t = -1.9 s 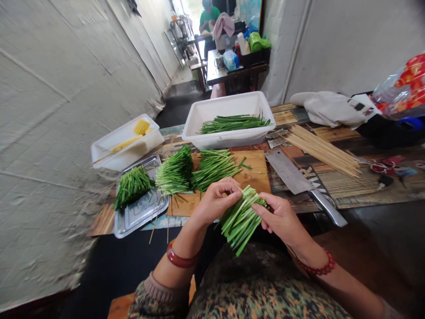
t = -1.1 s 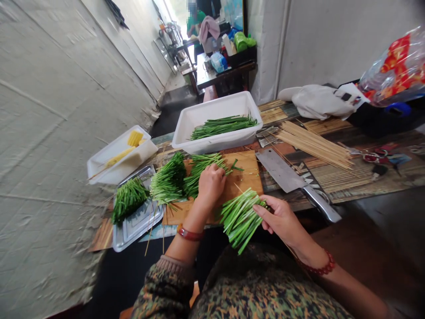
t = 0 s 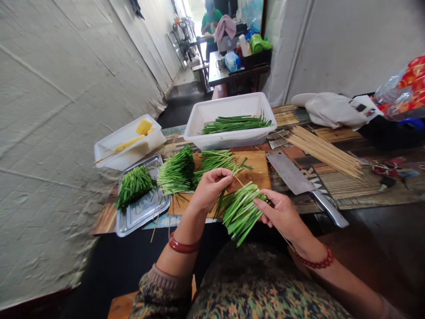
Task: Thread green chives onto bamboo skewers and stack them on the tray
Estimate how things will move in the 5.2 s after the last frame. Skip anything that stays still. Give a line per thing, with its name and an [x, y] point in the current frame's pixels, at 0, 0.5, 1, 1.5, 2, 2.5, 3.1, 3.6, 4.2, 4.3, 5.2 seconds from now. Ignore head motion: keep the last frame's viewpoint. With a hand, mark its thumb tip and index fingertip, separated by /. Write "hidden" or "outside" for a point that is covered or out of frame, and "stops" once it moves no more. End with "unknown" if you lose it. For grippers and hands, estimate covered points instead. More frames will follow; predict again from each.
few loose chive stalks: [224, 189] [218, 194] [216, 195] [216, 197] [216, 198] [217, 199] [220, 201] [226, 201] hidden hidden hidden
left hand: [237, 178]/[233, 179] [233, 178]/[228, 181] [231, 179]/[226, 182] [233, 181]/[228, 185] [232, 182]/[230, 185] [232, 183]/[231, 187] [235, 185]/[231, 186] [241, 188]/[237, 192] [245, 193]/[239, 197] [244, 194]/[239, 197] [243, 190]/[239, 196]

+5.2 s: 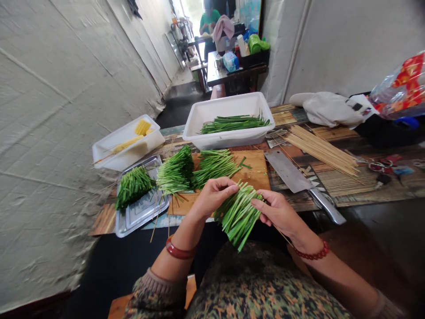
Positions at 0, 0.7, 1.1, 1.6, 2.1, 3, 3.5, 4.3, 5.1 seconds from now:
bamboo skewer of green chives: [238, 214] [236, 205] [239, 202] [241, 202] [241, 200] [249, 194] [240, 202] hidden [250, 192]
left hand: [241, 189]/[238, 195] [237, 184]/[234, 188] [241, 185]/[239, 188] [242, 184]/[245, 187] [244, 186]/[245, 182] [260, 220]/[252, 190] [197, 186]/[216, 172] [223, 226]/[223, 199] [259, 216]/[249, 187]
right hand: [249, 201]/[249, 205] [250, 194]/[246, 191] [253, 193]/[250, 187] [258, 192]/[255, 186] [257, 192]/[255, 184] [265, 194]/[262, 185] [262, 202]/[251, 187] unknown

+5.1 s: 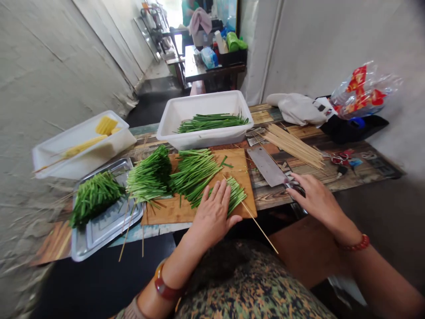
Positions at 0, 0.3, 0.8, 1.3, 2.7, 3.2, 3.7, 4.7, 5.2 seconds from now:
bamboo skewer of green chives: [232, 193] [234, 192] [235, 191] [234, 193] [236, 193] [235, 193] [235, 192] [217, 208] [233, 198]
steel cleaver: [272, 171] [272, 172] [286, 180] [260, 192] [250, 186] [262, 190] [256, 191] [249, 205] [253, 200]
left hand: [242, 216]/[232, 187] [244, 215]/[236, 186] [247, 218]/[237, 186] [248, 217]/[236, 186] [248, 217]/[236, 186] [247, 218]/[236, 186] [247, 221]/[236, 187] [200, 217]/[202, 200] [222, 208]/[223, 191]
right hand: [289, 188]/[290, 175] [288, 188]/[287, 183] [297, 200]/[294, 184] [284, 216]/[270, 194] [269, 211]/[259, 202] [284, 210]/[271, 203] [276, 212]/[264, 204] [264, 235]/[269, 250] [268, 230]/[270, 238]

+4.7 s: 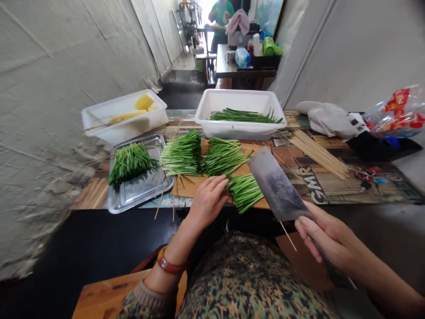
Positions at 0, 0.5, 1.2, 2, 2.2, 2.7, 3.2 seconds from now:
bamboo skewer of green chives: [244, 191] [257, 186] [263, 178] stops
steel cleaver: [281, 191] [286, 187] [264, 196] [255, 188] [272, 185] [326, 168] [311, 168]
left hand: [227, 196]/[231, 181] [246, 193]/[250, 178] [239, 190]/[237, 179] [238, 188]/[242, 192] [230, 190]/[234, 191] [223, 187]/[228, 189] [248, 151]/[252, 149]
right hand: [297, 217]/[298, 231] [302, 212]/[300, 222] [284, 221]/[270, 209] [276, 214]/[269, 215] [294, 210]/[288, 217] [334, 190]/[334, 203] [318, 183]/[316, 194]

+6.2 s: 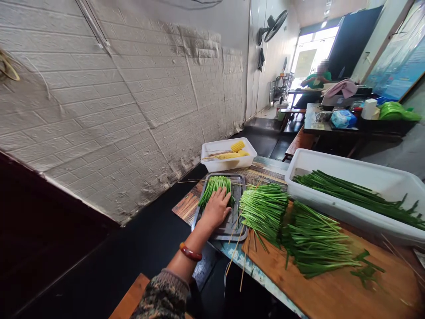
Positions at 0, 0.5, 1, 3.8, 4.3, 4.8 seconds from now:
bamboo skewer of green chives: [263, 207] [263, 207] [263, 207] [262, 206] [267, 210] [360, 295]
left hand: [228, 205]/[231, 193] [231, 199]/[232, 191] [231, 196]/[233, 187] [242, 204]/[241, 208] [247, 197]/[244, 200] [321, 242]/[308, 243]

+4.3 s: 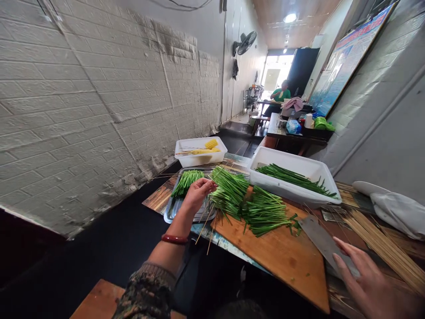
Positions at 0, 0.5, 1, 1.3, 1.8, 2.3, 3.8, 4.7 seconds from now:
bamboo skewer of green chives: [229, 191] [262, 218] [287, 258] [287, 259] [295, 269] [296, 259] [301, 261] [297, 266]
left hand: [214, 181]/[212, 186] [254, 195]/[249, 200] [294, 233]/[292, 232] [307, 249]/[303, 250] [316, 259]/[308, 262] [285, 218]/[285, 220] [315, 231]/[309, 230] [306, 228]/[304, 229]
right hand: [337, 259]/[334, 241] [305, 220]/[303, 196] [311, 248]/[305, 254] [312, 250]/[305, 253] [317, 264]/[320, 279] [324, 257]/[324, 269] [330, 260]/[326, 274] [325, 265]/[320, 278]

